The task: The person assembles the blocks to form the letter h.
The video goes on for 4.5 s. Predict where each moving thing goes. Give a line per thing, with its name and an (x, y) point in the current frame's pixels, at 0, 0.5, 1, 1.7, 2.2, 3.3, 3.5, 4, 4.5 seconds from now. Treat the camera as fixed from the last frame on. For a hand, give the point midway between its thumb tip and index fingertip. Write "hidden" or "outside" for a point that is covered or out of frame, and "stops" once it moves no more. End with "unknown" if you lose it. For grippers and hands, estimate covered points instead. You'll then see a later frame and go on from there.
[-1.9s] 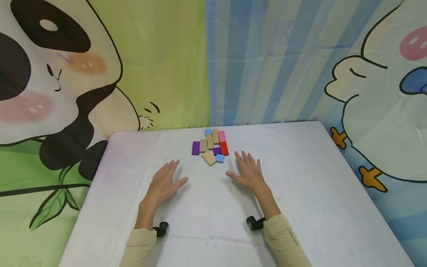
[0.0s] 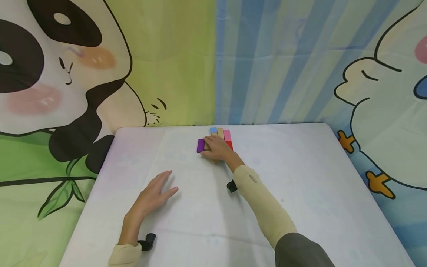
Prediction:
long purple block: (201, 146) (200, 146) (198, 148) (184, 160) (178, 176) (174, 192) stops
right hand: (200, 146) (198, 147) (195, 149) (180, 161) (174, 178) (170, 194) (170, 194) (171, 194) (174, 186)

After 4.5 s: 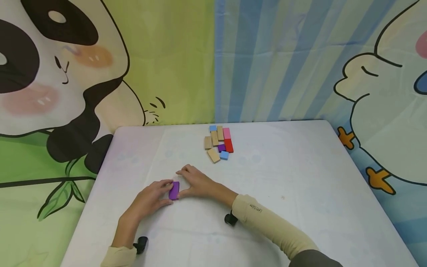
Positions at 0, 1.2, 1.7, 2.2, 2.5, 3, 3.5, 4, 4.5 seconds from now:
plain wooden block: (208, 143) (208, 143) (208, 143) (207, 143) (207, 143) (207, 143) (181, 168) (176, 174) (175, 174)
right hand: (174, 185) (205, 143) (204, 145) (204, 147) (205, 147) (204, 149) (178, 170) (172, 176) (172, 177)

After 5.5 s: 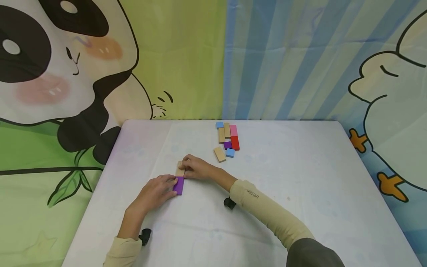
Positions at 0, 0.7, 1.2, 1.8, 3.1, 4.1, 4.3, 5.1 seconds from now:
plain wooden block: (222, 135) (222, 135) (222, 135) hidden (221, 137) (201, 143) (192, 149) (185, 155)
left hand: (174, 188) (174, 184) (176, 178) stops
right hand: (179, 173) (180, 173) (179, 172) (204, 142) (219, 141) (198, 143) (189, 149) (181, 156)

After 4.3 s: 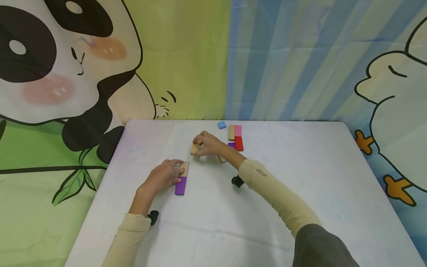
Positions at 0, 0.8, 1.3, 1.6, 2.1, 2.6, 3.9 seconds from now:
plain wooden block: (195, 149) (188, 156) stops
right hand: (192, 149) (184, 156) stops

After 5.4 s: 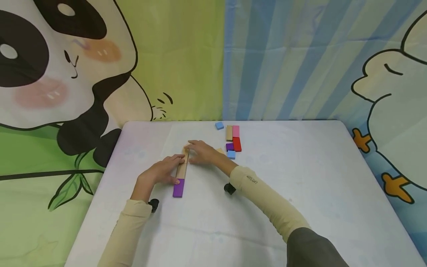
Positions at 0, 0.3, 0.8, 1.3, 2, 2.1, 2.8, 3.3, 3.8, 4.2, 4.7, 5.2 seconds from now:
plain wooden block: (229, 133) (229, 133) (229, 132) (229, 133) (210, 133) (204, 136) (188, 140) stops
right hand: (185, 153) (210, 132) (223, 132) (226, 133) (206, 133) (200, 135) (184, 139) (181, 142) (182, 142) (182, 141) (184, 136) (226, 152)

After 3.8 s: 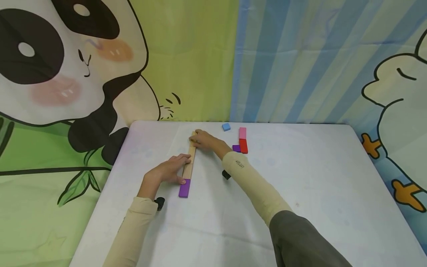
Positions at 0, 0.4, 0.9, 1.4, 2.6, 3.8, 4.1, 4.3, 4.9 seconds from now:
plain wooden block: (228, 157) (228, 157) (228, 157) (228, 157) (227, 162) (224, 189) stops
right hand: (189, 142) (189, 142) (191, 136) (233, 153) (224, 165) (221, 191) stops

